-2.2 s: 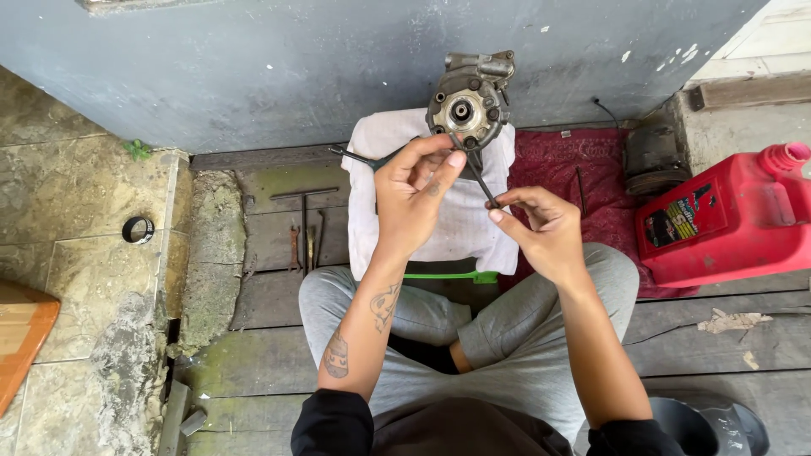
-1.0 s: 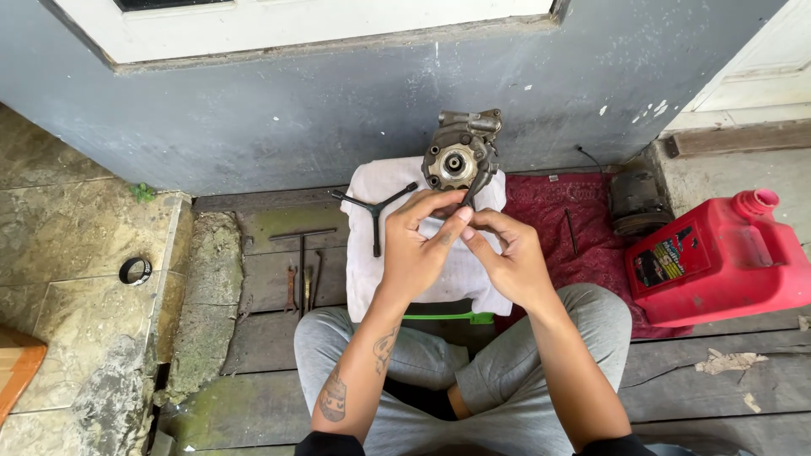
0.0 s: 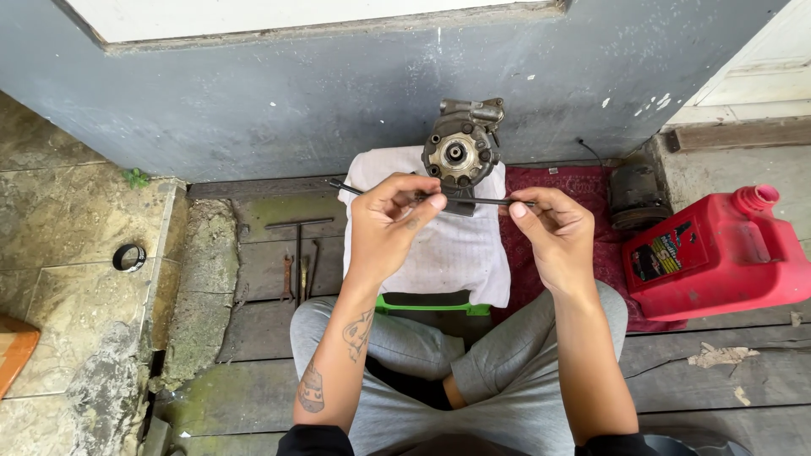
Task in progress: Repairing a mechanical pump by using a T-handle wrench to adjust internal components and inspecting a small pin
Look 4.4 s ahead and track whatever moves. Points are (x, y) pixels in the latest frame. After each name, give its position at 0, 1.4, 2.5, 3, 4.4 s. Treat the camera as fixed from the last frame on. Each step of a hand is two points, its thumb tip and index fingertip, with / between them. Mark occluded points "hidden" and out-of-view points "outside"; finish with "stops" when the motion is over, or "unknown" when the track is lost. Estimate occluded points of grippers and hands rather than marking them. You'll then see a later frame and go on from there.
left hand: (444, 204)/(435, 184) (444, 188)/(436, 174) (439, 183)/(441, 161) (438, 186)/(425, 163) (450, 198)/(444, 178)
right hand: (512, 207)/(516, 195) (507, 206)/(503, 198) (487, 217)/(488, 203) (490, 213)/(493, 204) (476, 215)/(478, 204)

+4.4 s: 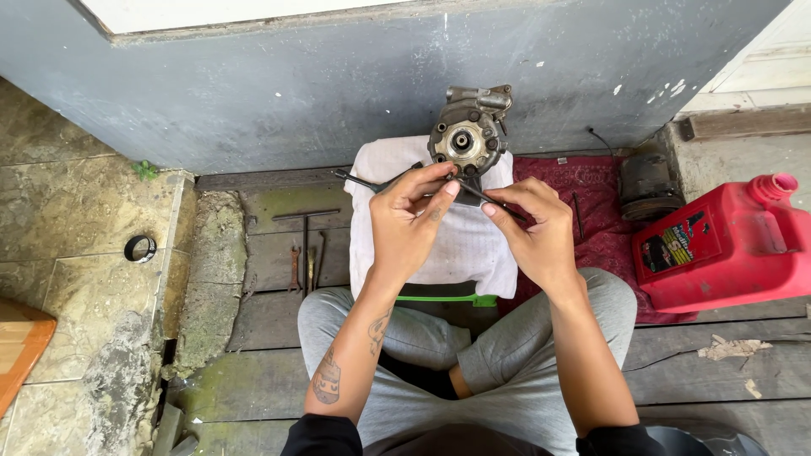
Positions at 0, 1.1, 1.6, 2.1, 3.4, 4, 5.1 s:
left hand: (456, 188)/(450, 167) (443, 181)/(435, 162) (450, 185)/(452, 169) (443, 188)/(445, 174) (440, 185)/(444, 172) (451, 189)/(451, 168) (435, 185)/(433, 168)

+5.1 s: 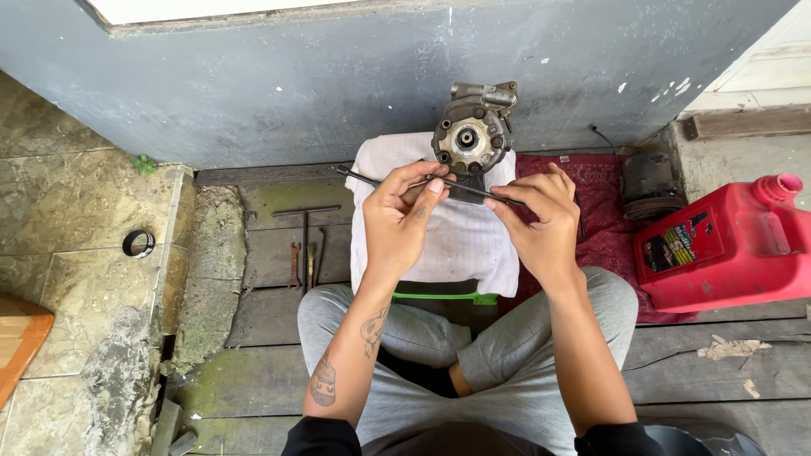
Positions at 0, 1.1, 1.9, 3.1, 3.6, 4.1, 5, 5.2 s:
left hand: (438, 183)/(436, 165) (445, 189)/(452, 168) (434, 185)/(432, 162) (465, 196)/(463, 170) (456, 195)/(454, 178) (451, 199)/(456, 186) stops
right hand: (486, 199)/(494, 188) (480, 204)/(481, 192) (519, 189)/(487, 190) (475, 209)/(478, 196) (487, 199)/(496, 195) (481, 203)/(483, 191) (485, 202)/(488, 193) (484, 203)/(490, 196)

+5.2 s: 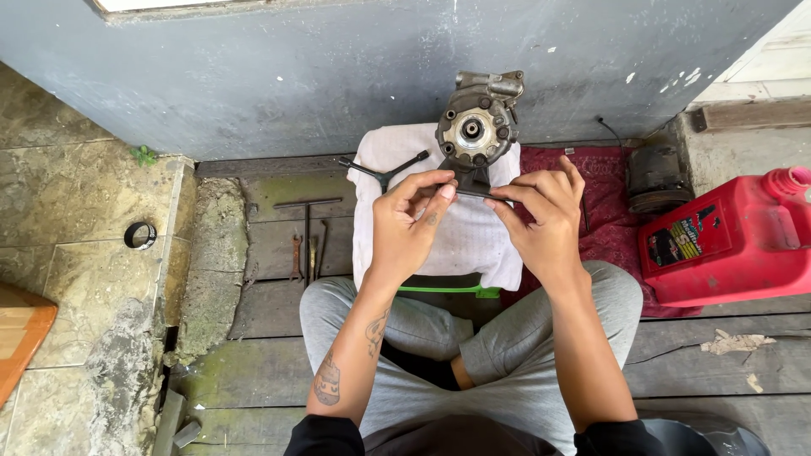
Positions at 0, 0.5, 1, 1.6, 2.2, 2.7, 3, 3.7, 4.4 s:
long dark metal bolt: (475, 194) (477, 196) (471, 199) (508, 182) (500, 181) (465, 191) (482, 192) (519, 189) (462, 195)
left hand: (450, 191)/(452, 178) (452, 194)/(450, 177) (452, 195)/(458, 178) (472, 217)/(477, 197) (461, 204)/(464, 189) (449, 184)/(436, 152) (473, 197)/(466, 167) (462, 212)/(463, 207) (430, 187)/(430, 169)
right hand: (486, 197)/(493, 190) (480, 200)/(486, 193) (480, 206)/(476, 190) (490, 200)/(492, 189) (535, 178)/(535, 160) (481, 222)/(481, 206) (476, 217)/(475, 207) (508, 196)/(510, 184) (485, 212)/(491, 199)

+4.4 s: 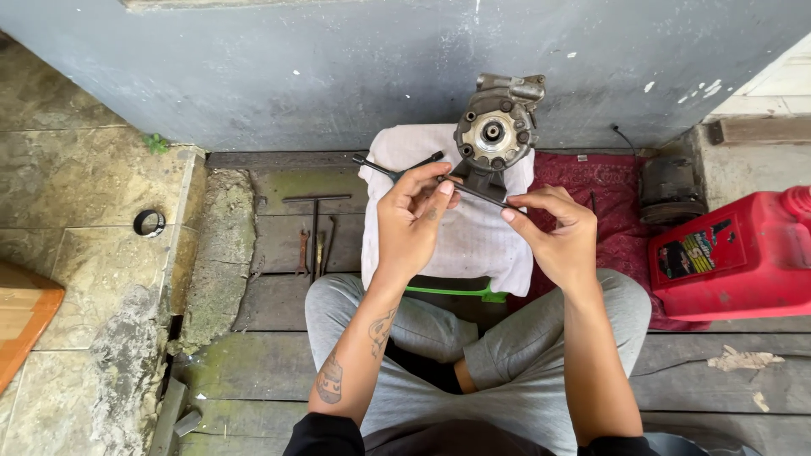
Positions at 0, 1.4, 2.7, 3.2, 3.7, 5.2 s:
left hand: (449, 185)/(450, 168) (451, 185)/(445, 160) (451, 188)/(452, 171) (453, 185)/(449, 167) (453, 188)/(453, 170) (459, 195)/(463, 185)
right hand: (502, 214)/(509, 200) (512, 202)/(513, 190) (525, 201)/(523, 194) (529, 200)/(532, 190) (518, 204)/(519, 197) (519, 208)/(526, 186)

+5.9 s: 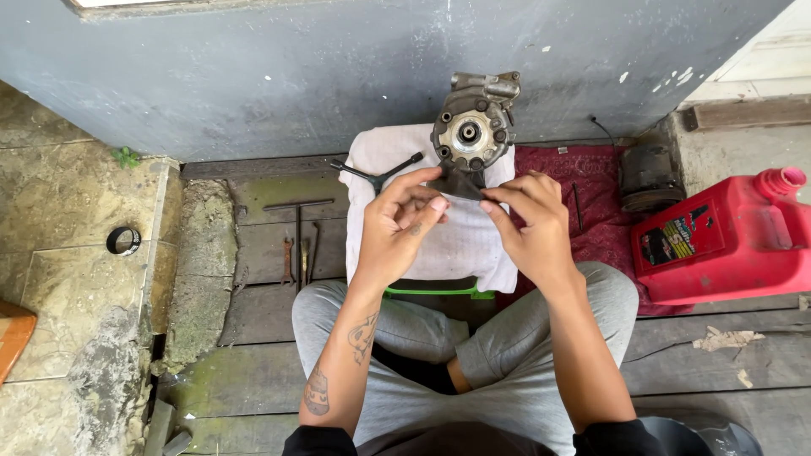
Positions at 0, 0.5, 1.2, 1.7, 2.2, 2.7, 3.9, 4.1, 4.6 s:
long dark metal bolt: (474, 199) (583, 156) (592, 211) (590, 218) (588, 217) (593, 210) (582, 218) stops
black Y-shaped socket wrench: (376, 180) (376, 180) (376, 180) (376, 180) (376, 180) (376, 180) (378, 184) (375, 184) (359, 169)
left hand: (442, 202)/(439, 171) (426, 220)/(425, 204) (420, 222)/(421, 207) (423, 219)/(424, 205) (426, 220)/(427, 206) (426, 220)/(427, 205) (386, 195)/(372, 195) (380, 194)/(370, 192) (366, 181)/(352, 177)
right hand: (483, 201)/(483, 193) (576, 174)/(584, 168) (590, 207)/(593, 204) (591, 212)/(593, 211) (591, 220)/(594, 217) (593, 190)/(600, 185) (450, 183)/(496, 111) stops

